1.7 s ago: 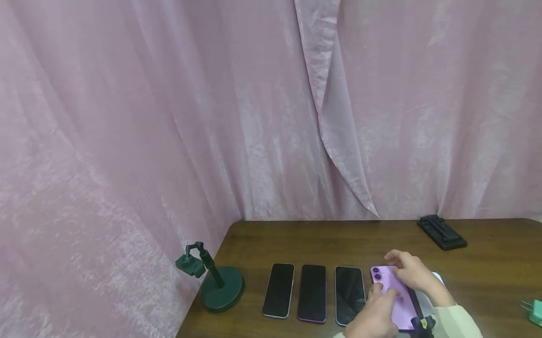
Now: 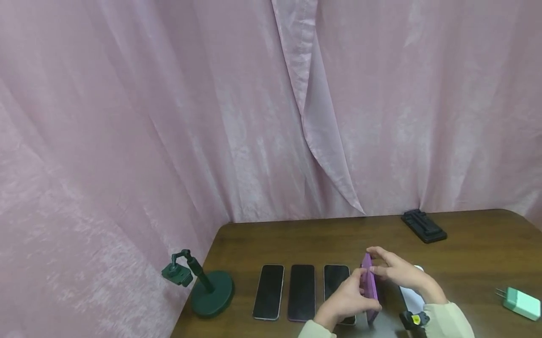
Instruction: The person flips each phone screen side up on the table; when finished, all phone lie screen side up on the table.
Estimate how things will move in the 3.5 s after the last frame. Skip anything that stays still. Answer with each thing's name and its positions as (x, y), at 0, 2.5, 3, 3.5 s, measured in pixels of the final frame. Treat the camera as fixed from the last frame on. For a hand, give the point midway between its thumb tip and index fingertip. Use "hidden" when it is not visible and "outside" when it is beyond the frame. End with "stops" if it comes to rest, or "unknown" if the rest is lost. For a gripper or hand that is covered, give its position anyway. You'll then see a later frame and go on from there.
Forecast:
left hand: (372, 286) (353, 278) (360, 281) (362, 283)
right hand: (364, 258) (367, 277) (370, 276) (369, 267)

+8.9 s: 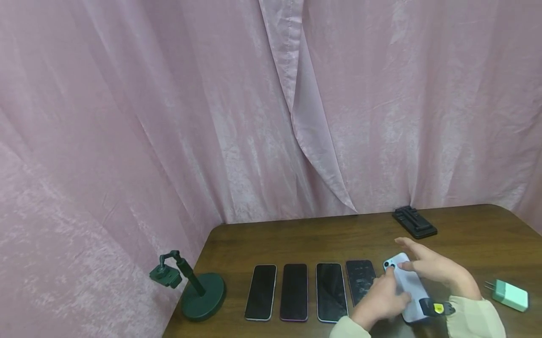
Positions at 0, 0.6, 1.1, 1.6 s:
pale blue-white phone: (409, 287) (402, 286) (398, 285) (390, 284)
right hand: (393, 251) (384, 251) (387, 253) (381, 257)

